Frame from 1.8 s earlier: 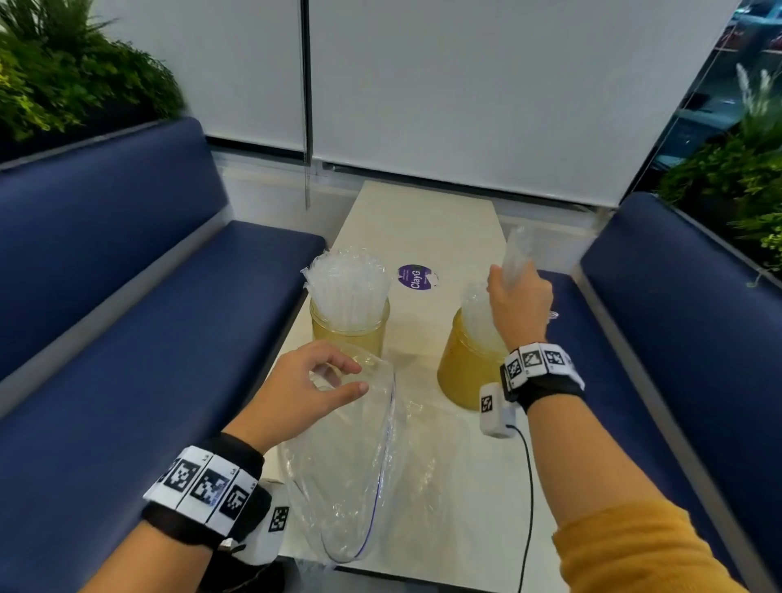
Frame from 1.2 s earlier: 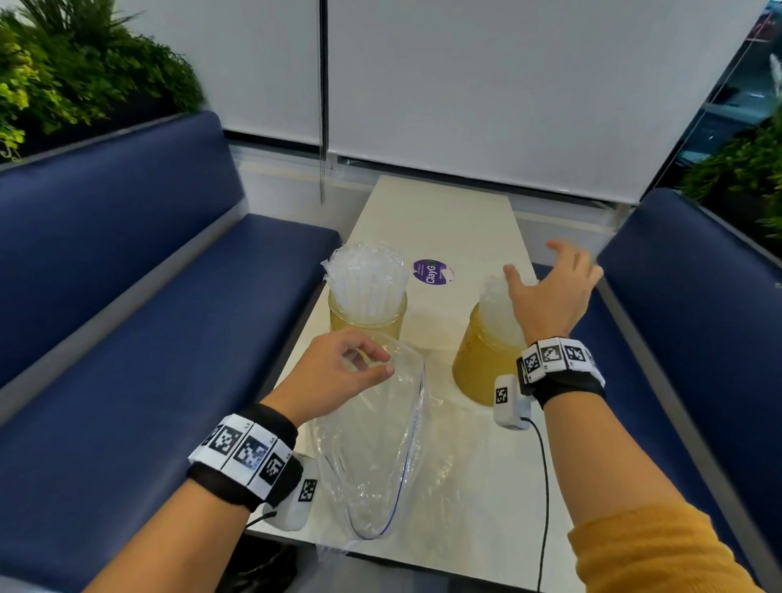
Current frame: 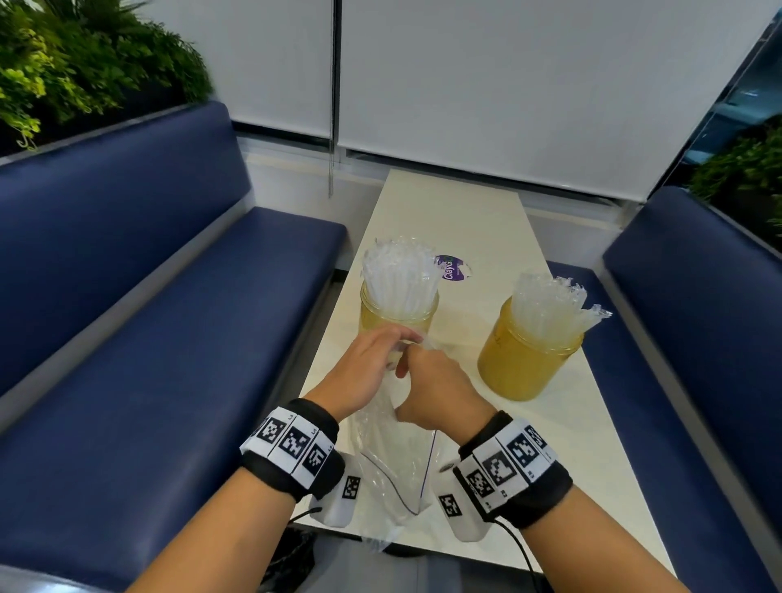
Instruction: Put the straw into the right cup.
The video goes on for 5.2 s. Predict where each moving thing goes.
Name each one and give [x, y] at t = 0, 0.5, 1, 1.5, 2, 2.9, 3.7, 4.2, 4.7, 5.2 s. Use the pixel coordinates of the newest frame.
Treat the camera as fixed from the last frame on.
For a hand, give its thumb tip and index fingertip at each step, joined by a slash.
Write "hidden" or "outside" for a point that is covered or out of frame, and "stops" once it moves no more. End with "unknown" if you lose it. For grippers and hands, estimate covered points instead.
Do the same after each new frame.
clear zip plastic bag: [393, 450] [392, 451] [402, 439] [418, 457] [434, 449] [428, 440] [429, 439] [407, 464] [413, 450] [421, 461]
bunch of wrapped clear straws: hidden hidden [414, 393] [405, 334] [579, 212] [558, 286] hidden hidden hidden hidden
bunch of wrapped clear straws: hidden hidden hidden hidden hidden hidden hidden hidden [419, 403] [424, 326]
left hand: [395, 327]/[425, 341] [385, 325]/[419, 333] [408, 326]/[421, 331] [440, 357]/[443, 333] [456, 379]/[436, 355] [444, 366]/[431, 354] [410, 351]/[436, 348] [398, 334]/[429, 341] [406, 324]/[431, 339] [437, 360]/[434, 357]
right hand: [394, 411]/[398, 377] [380, 436]/[373, 393] [389, 367]/[392, 353] [373, 318]/[393, 306] [566, 169]/[548, 194] [544, 268]/[575, 253] [516, 242]/[515, 239] [393, 458]/[386, 396] [395, 377]/[391, 371] [385, 315]/[404, 319]

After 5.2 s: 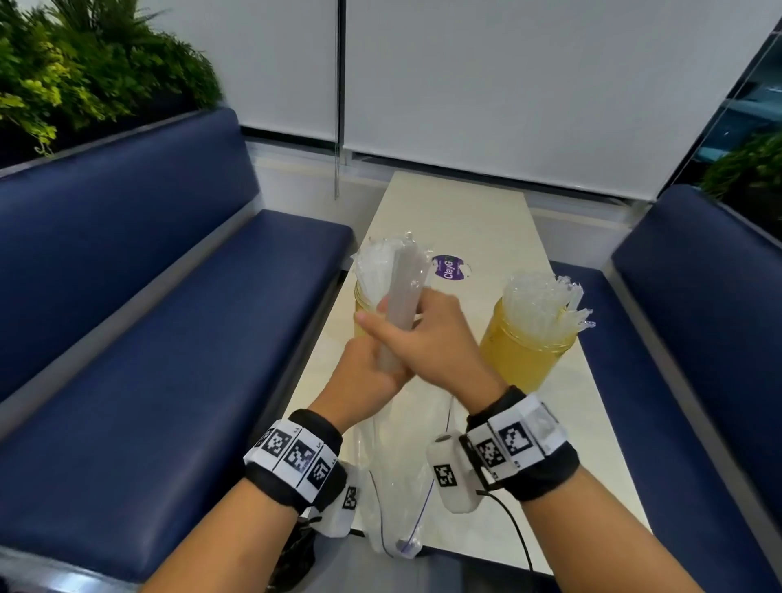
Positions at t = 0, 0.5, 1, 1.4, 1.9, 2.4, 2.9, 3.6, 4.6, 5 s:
clear zip plastic bag: [401, 452] [399, 450] [404, 445] [408, 442] [403, 440] [387, 447] [371, 467] [406, 434] [432, 424] [430, 422]
bunch of wrapped clear straws: [398, 318] [591, 184] [557, 276] [555, 292] hidden hidden hidden hidden hidden hidden
bunch of wrapped clear straws: hidden hidden hidden hidden hidden hidden hidden [443, 337] [543, 297] hidden
left hand: [419, 354]/[417, 351] [427, 377]/[406, 361] [421, 368]/[407, 360] [426, 367]/[414, 360] [391, 348]/[417, 348] [388, 323]/[405, 351] [386, 343]/[402, 348] [353, 372]/[391, 372] [404, 369]/[414, 348] [398, 372]/[411, 349]
right hand: [363, 307]/[384, 313] [562, 164]/[546, 189] [542, 266]/[546, 291] [544, 255]/[584, 229] [531, 276]/[530, 270] [371, 404]/[382, 386] [347, 405]/[362, 382] [443, 290]/[445, 299] [532, 280]/[547, 276] [535, 285]/[534, 277]

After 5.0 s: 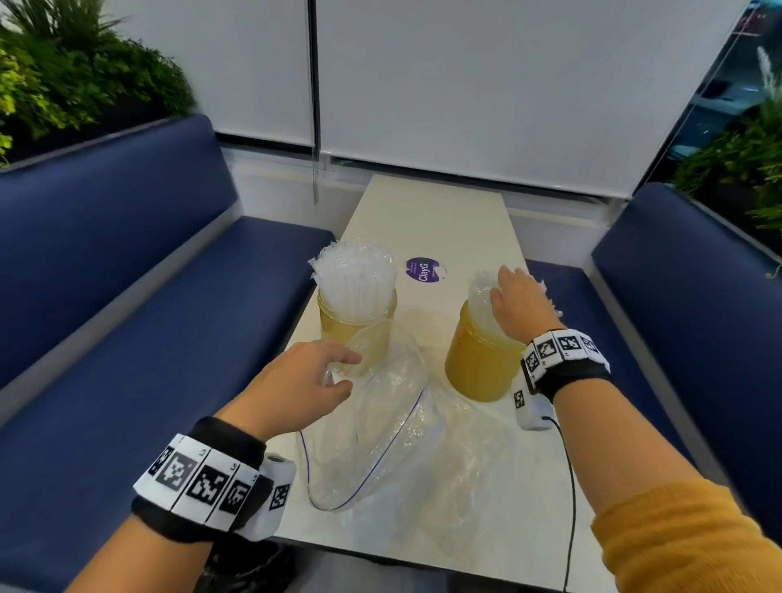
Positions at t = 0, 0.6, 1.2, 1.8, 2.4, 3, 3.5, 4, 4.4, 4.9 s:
clear zip plastic bag: [385, 430] [368, 438] [347, 436] [361, 408] [348, 408] [354, 419] [368, 423] [392, 425] [400, 424] [405, 429]
bunch of wrapped clear straws: hidden hidden hidden [339, 430] [334, 425] [353, 396] [381, 258] [541, 242] [540, 245] [534, 270]
left hand: [351, 379]/[366, 355] [315, 382]/[342, 361] [293, 431]/[337, 367] [316, 368]/[340, 354] [263, 388]/[300, 380] [265, 415]/[303, 363] [286, 415]/[317, 361] [297, 407]/[317, 361] [308, 403]/[325, 360] [311, 410]/[330, 367]
right hand: [499, 285]/[499, 278] [466, 306]/[454, 293] [396, 346]/[378, 331] [373, 449]/[325, 416] [334, 451]/[336, 428] [336, 420]/[341, 415] [353, 248]/[349, 241] [530, 208]/[543, 191] [529, 213]/[541, 197] [514, 255]/[557, 225]

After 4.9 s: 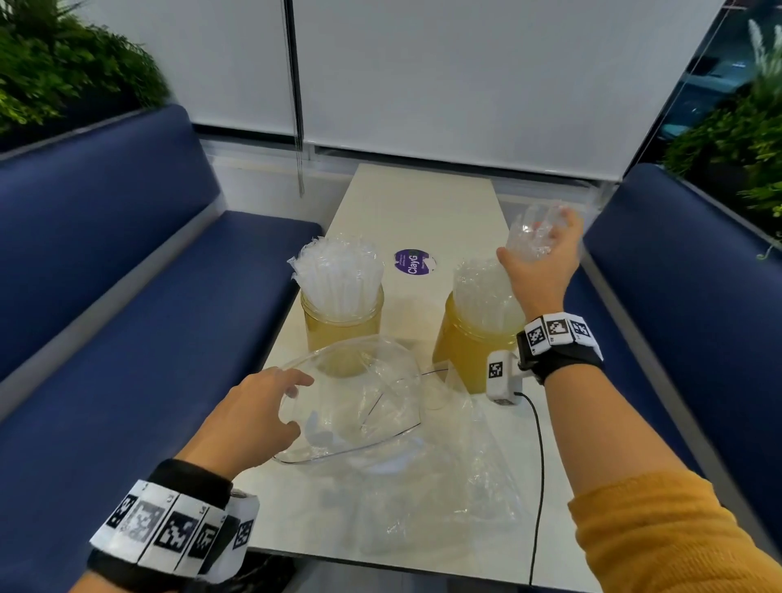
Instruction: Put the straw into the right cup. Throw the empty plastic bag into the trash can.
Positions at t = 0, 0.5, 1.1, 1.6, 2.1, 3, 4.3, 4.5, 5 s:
clear zip plastic bag: [393, 434] [398, 436] [395, 437] [396, 439] [360, 411] [380, 392] [396, 474] [400, 498] [359, 452]
bunch of wrapped clear straws: [523, 263] [496, 289] hidden hidden hidden hidden hidden hidden hidden
left hand: [294, 419]/[314, 373] [299, 417]/[319, 373] [296, 421]/[315, 375] [297, 423]/[316, 384] [304, 369]/[313, 327] [244, 374]/[264, 359] [376, 526]/[331, 507] [341, 540]/[321, 493] [312, 415]/[267, 376]
right hand: [503, 248]/[546, 215] [503, 249]/[497, 247] [475, 261]/[478, 257] [491, 279]/[496, 269] [392, 359]/[405, 379] [456, 361]/[460, 358] [368, 407]/[367, 363] [391, 452]/[391, 373] [421, 422]/[425, 431]

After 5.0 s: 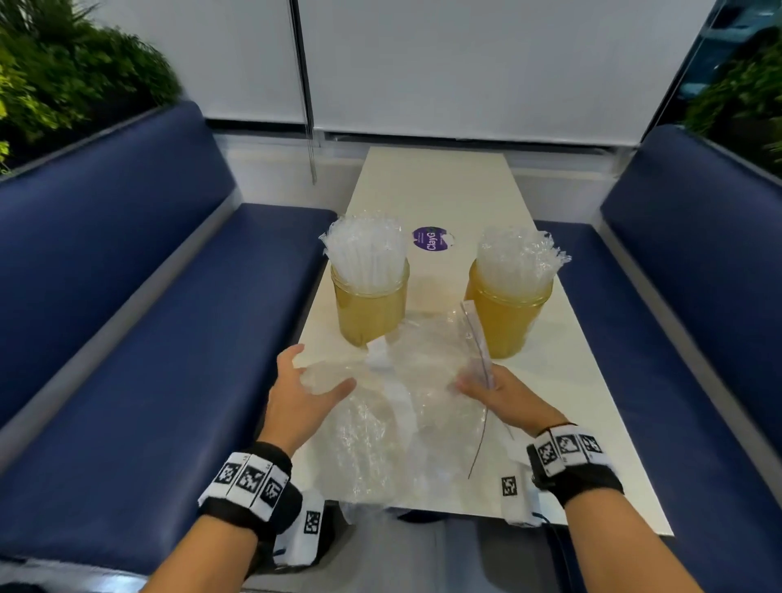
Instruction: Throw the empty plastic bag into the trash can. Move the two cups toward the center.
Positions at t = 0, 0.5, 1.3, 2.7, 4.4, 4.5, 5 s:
clear zip plastic bag: [397, 410] [395, 373] [361, 383] hidden hidden hidden hidden
pale yellow cup of straws: [370, 293] [370, 293] [370, 293] [370, 293] [370, 293] [370, 293] [390, 297]
amber yellow cup of straws: [508, 302] [508, 302] [508, 302] [508, 302] [508, 302] [508, 302] [490, 302]
left hand: [353, 377]/[308, 345] [332, 361]/[334, 321] [316, 340]/[333, 363] unknown
right hand: [454, 381]/[457, 390] [474, 370]/[459, 350] [391, 409]/[381, 357] unknown

